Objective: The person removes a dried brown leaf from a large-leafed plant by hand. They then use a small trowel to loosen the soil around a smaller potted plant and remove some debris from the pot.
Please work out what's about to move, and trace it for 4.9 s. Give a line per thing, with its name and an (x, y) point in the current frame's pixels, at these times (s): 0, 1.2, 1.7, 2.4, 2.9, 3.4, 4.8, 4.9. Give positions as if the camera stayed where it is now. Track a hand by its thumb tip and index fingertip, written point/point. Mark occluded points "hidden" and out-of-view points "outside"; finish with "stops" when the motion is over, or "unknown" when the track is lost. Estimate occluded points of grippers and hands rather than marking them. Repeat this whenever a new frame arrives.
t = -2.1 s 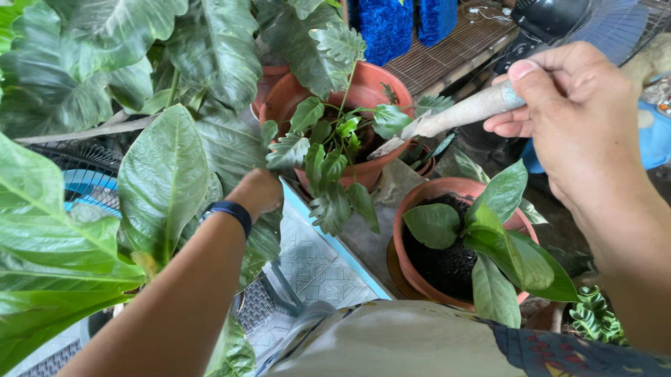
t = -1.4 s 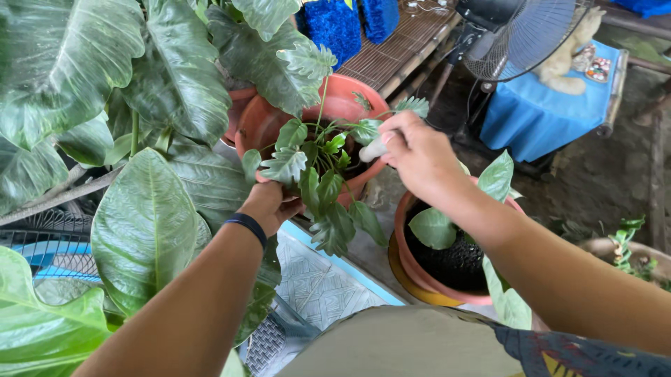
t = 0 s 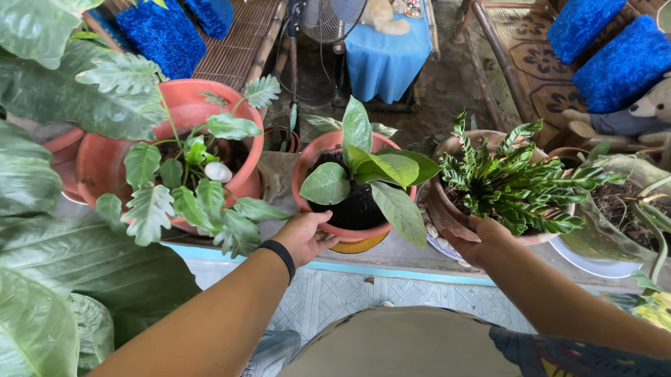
left hand: (329, 214)/(328, 214) (335, 215)/(328, 209) (144, 321)/(115, 300) outside outside outside outside outside
right hand: (470, 217)/(460, 221) (378, 247)/(375, 246) (236, 280)/(241, 281) (190, 345)/(164, 354) (186, 327)/(162, 339) (196, 349)/(162, 349) (181, 311)/(147, 310) (159, 304)/(132, 303)

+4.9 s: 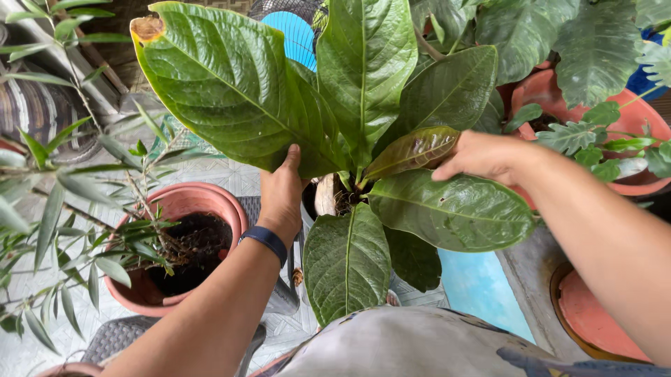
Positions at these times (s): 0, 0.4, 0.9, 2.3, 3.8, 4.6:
terracotta pot with narrow-leafed plant: (178, 248) (178, 248) (178, 248) (181, 240) (220, 221) (217, 217)
left hand: (295, 147)/(287, 140) (306, 162)/(301, 159) (306, 175)/(302, 169) (216, 246)/(185, 262) (234, 259)/(237, 264) (213, 257)/(214, 263)
right hand: (439, 177)/(421, 160) (404, 160)/(399, 143) (414, 169)/(393, 149) (326, 195)/(315, 168) (326, 152)/(331, 140) (329, 135)/(338, 131)

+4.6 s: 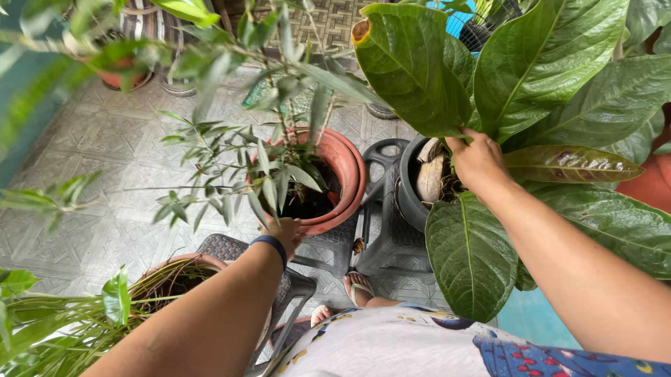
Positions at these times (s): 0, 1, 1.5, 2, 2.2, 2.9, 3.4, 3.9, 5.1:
gray pot with large-leafed anthurium: (446, 180) (446, 180) (446, 180) (446, 180) (446, 180) (446, 180) (446, 180) (446, 180) (426, 201)
terracotta pot with narrow-leafed plant: (306, 180) (294, 172) (289, 165) (280, 155) (267, 159) (285, 151) (302, 168) (292, 194) (292, 194)
left hand: (292, 214)/(291, 220) (284, 211)/(279, 211) (285, 205)/(282, 207) (278, 199)/(269, 198) (277, 203)/(260, 205) (274, 194)/(261, 191) (295, 209)/(293, 214) (381, 227)/(367, 229) (383, 258)/(373, 237)
right hand: (447, 132)/(456, 129) (449, 136)/(460, 131) (383, 166)/(392, 187) (325, 175)/(329, 184) (320, 177)/(320, 179) (329, 174)/(328, 174) (359, 192)/(362, 189) (446, 195)/(443, 192) (502, 203)/(498, 211)

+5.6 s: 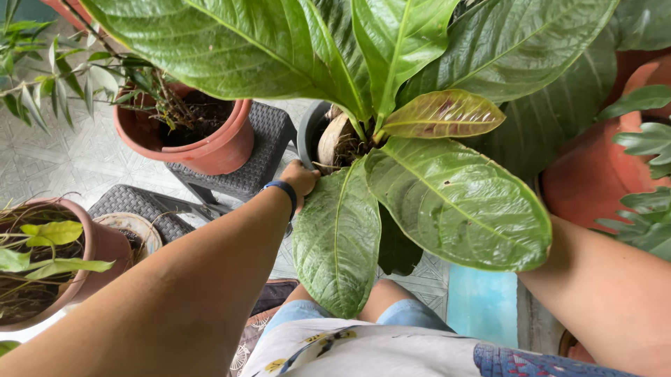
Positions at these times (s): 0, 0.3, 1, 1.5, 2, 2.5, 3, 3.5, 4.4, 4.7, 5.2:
terracotta pot with lobed-leaf philodendron: (613, 162) (613, 162) (613, 162) (613, 162) (613, 162) (613, 162) (613, 162) (613, 162) outside outside outside
gray pot with large-leafed anthurium: (351, 141) (338, 145) (349, 154) (371, 171) stops
left hand: (320, 170)/(307, 167) (307, 175)/(299, 168) (323, 182)/(320, 188) (338, 213)/(332, 207) (339, 190)/(334, 179) (374, 187)/(389, 143) (513, 201)/(555, 157) (597, 227)/(651, 189) (593, 157)/(601, 150) (599, 171)/(615, 159) (640, 199)/(638, 179)
right hand: (424, 171)/(419, 180) (421, 170)/(415, 180) (432, 179)/(419, 190) (452, 193)/(430, 200) (484, 207)/(459, 202) (542, 262)/(533, 257) (642, 310)/(627, 296) outside outside outside outside

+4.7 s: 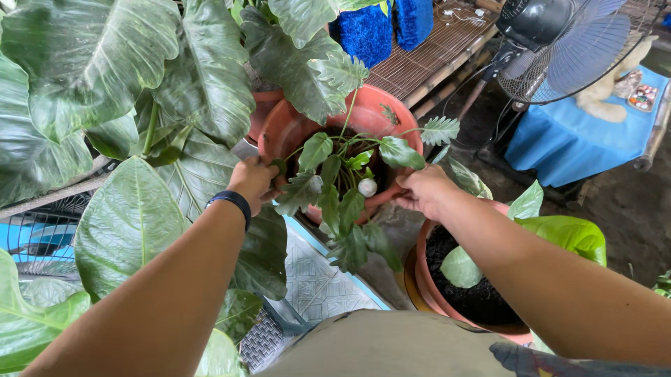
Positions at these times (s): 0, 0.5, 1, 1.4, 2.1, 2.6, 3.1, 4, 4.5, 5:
small trowel with white handle: (367, 187) (367, 187) (367, 187) (367, 187) (367, 187) (367, 187) (343, 220) (403, 177) (423, 90) (387, 133)
terracotta pot with lobed-leaf philodendron: (341, 157) (347, 165) (350, 173) (346, 183) (346, 183) (335, 178) (334, 178) (365, 171) stops
left hand: (280, 181)/(277, 168) (299, 185)/(289, 174) (296, 193)/(290, 184) (289, 202)/(287, 193) (280, 168)/(286, 167) (279, 166)/(282, 161) (276, 167)/(277, 161) (366, 158)/(346, 146) (346, 179)/(340, 170) (332, 219)/(348, 194)
right hand: (398, 177)/(400, 174) (414, 177)/(411, 174) (418, 197)/(409, 187) (410, 214)/(409, 196) (414, 219)/(414, 204) (417, 207)/(437, 197) (364, 212)/(379, 205) (420, 163)/(425, 157) (462, 91)/(452, 66) (421, 126)/(410, 108)

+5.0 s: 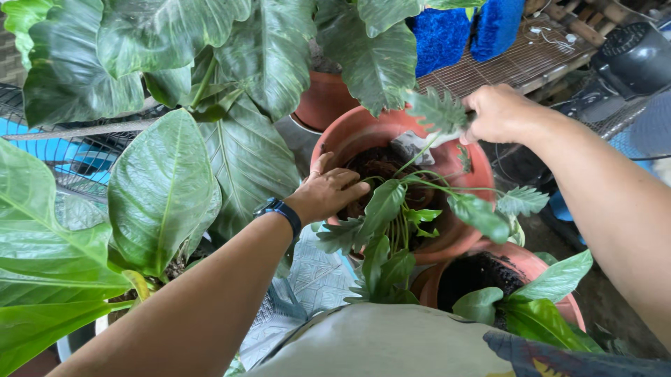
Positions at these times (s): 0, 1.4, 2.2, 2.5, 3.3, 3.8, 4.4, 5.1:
small trowel with white handle: (432, 140) (419, 150) (405, 147) (419, 147) (419, 143) (411, 143) (410, 136) (430, 141)
left hand: (340, 208)/(365, 188) (366, 198)/(361, 193) (373, 193)/(358, 193) (372, 192)/(359, 190) (371, 196)/(365, 187) (373, 194)/(357, 190) (367, 201)/(365, 194) (368, 197)/(358, 194)
right hand: (465, 142)/(460, 120) (430, 153)/(437, 138) (418, 151)/(422, 123) (435, 149)/(441, 136) (429, 142)/(440, 133) (426, 144)/(422, 124) (428, 141)/(426, 111) (447, 137)/(449, 135)

